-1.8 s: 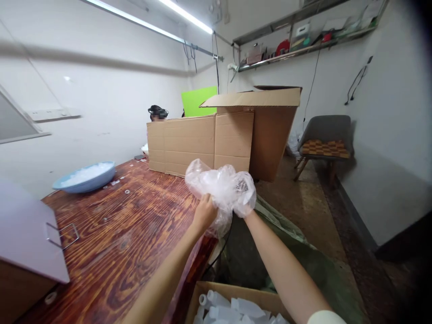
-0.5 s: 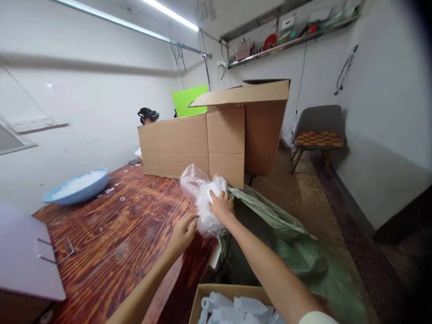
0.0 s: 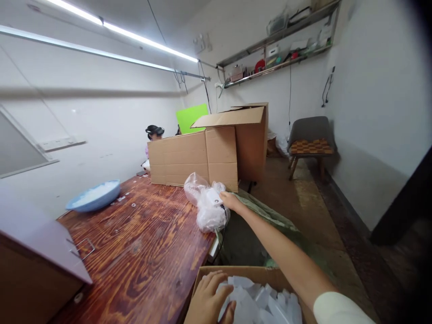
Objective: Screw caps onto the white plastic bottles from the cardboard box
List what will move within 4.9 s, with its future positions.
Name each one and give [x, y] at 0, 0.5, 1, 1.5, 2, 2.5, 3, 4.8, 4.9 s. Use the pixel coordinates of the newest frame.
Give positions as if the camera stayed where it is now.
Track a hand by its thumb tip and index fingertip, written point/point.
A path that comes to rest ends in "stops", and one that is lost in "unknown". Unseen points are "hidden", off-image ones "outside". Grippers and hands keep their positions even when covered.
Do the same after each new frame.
left hand: [228, 303]/[234, 291] outside/[234, 322] outside outside outside outside outside outside outside
right hand: [215, 195]/[217, 191] [246, 254]/[245, 245] [256, 323]/[252, 306] outside unknown

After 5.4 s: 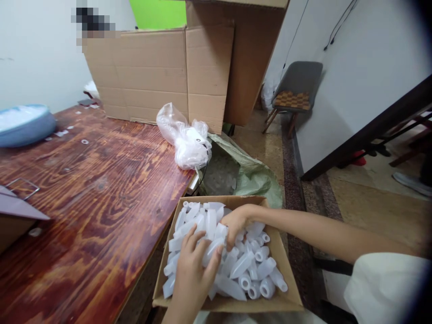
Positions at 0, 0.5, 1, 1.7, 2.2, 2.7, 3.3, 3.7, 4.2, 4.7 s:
white plastic bottle: hidden hidden hidden hidden [221, 254] [234, 269] [243, 285] [234, 229] hidden hidden
white plastic bottle cap: hidden hidden hidden hidden [247, 242] [254, 268] [262, 286] [257, 235] hidden hidden
left hand: [215, 248]/[214, 247] [232, 260]/[229, 255] [208, 247]/[212, 240] [199, 240]/[203, 229] [215, 246]/[212, 252] [225, 244]/[226, 265] [230, 252]/[232, 288] [222, 273]/[217, 253] [211, 252]/[215, 232] [223, 243]/[209, 236]
right hand: [220, 247]/[220, 249] [242, 244]/[233, 231] [264, 285]/[234, 219] [231, 239]/[227, 232] [249, 245]/[245, 237] [264, 281]/[251, 270] [270, 316]/[253, 276] [253, 235]/[255, 227] [252, 249]/[248, 245] [252, 251]/[247, 241]

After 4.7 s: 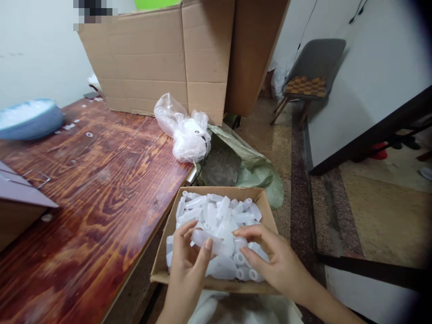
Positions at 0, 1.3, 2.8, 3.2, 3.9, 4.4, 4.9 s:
white plastic bottle: [208, 241] [225, 302] hidden hidden hidden hidden hidden
white plastic bottle cap: [240, 243] [250, 296] hidden hidden hidden hidden hidden
white plastic bottle: hidden hidden [202, 231] [212, 247] [227, 278] [226, 164] hidden
white plastic bottle cap: hidden hidden [234, 244] [232, 248] [250, 284] [222, 169] hidden
left hand: [210, 238]/[199, 229] [229, 307]/[230, 294] [203, 229]/[194, 216] [218, 241]/[215, 245] [222, 261]/[224, 275] [208, 208]/[205, 203] [213, 213]/[215, 200]
right hand: [242, 246]/[237, 236] [239, 261]/[252, 290] [238, 249]/[232, 236] [241, 263]/[229, 256] [254, 313]/[243, 276] [237, 196]/[239, 188] [234, 213]/[231, 211]

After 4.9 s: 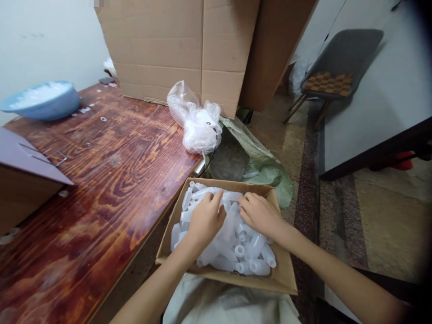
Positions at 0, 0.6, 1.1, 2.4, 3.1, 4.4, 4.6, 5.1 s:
white plastic bottle: hidden [228, 236] [235, 249] hidden hidden hidden hidden hidden
white plastic bottle cap: hidden [248, 238] [253, 257] hidden hidden hidden hidden hidden
white plastic bottle: hidden hidden hidden hidden hidden hidden [217, 214] [214, 233]
white plastic bottle cap: hidden hidden hidden hidden hidden hidden [244, 244] [242, 232]
left hand: [220, 206]/[222, 192] [225, 215]/[225, 241] [222, 220]/[220, 251] [210, 219]/[218, 207] [219, 220]/[229, 210] [224, 221]/[229, 203] [224, 221]/[219, 195] [227, 223]/[213, 232]
right hand: [240, 207]/[237, 205] [256, 251]/[243, 240] [254, 272]/[247, 240] [245, 209]/[236, 200] [260, 273]/[244, 229] [248, 258]/[252, 260] [251, 255]/[250, 252] [244, 241]/[239, 230]

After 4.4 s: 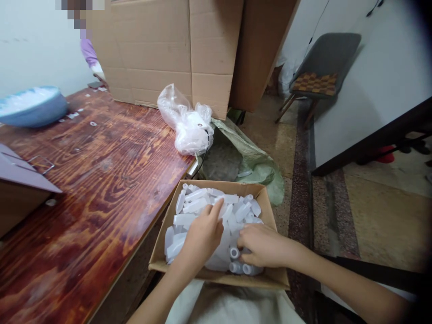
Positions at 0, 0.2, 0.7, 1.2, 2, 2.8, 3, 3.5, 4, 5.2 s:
white plastic bottle: hidden [210, 214] [206, 233] [221, 247] [216, 208] hidden hidden hidden hidden hidden
white plastic bottle cap: hidden [237, 243] [233, 230] [237, 249] [236, 212] hidden hidden hidden hidden hidden
white plastic bottle: hidden hidden hidden hidden hidden hidden hidden [174, 228] [201, 255] [222, 288]
white plastic bottle cap: hidden hidden hidden hidden hidden hidden hidden hidden [225, 253] [241, 287]
left hand: [217, 221]/[222, 203] [216, 220]/[211, 195] [218, 222]/[206, 232] [213, 224]/[212, 246] [199, 224]/[186, 210] [213, 253]/[218, 254] [204, 249]/[218, 236] [177, 232]/[173, 219] [199, 250]/[200, 251] [209, 267]/[215, 292]
right hand: [242, 256]/[246, 258] [245, 253]/[244, 250] [235, 238]/[230, 228] [236, 249]/[234, 248] [235, 219]/[234, 201] [255, 235]/[247, 227] [256, 237]/[246, 229] [259, 239]/[243, 226] [231, 263]/[224, 255] [239, 309]/[232, 288]

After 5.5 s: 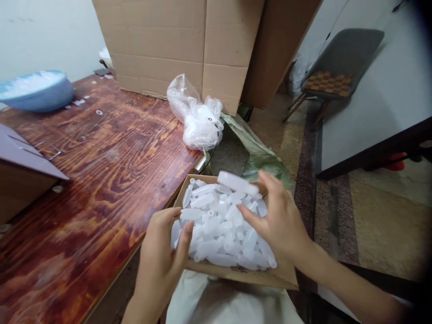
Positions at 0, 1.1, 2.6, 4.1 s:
white plastic bottle: hidden [207, 259] [242, 287] hidden
white plastic bottle cap: hidden [225, 250] [263, 290] hidden
left hand: [190, 231]/[187, 217] [205, 238]/[205, 266] [235, 257]/[216, 288] [199, 220]/[199, 220]
right hand: [244, 213]/[250, 189] [233, 258]/[218, 257] [276, 306]/[251, 280] [254, 222]/[252, 224]

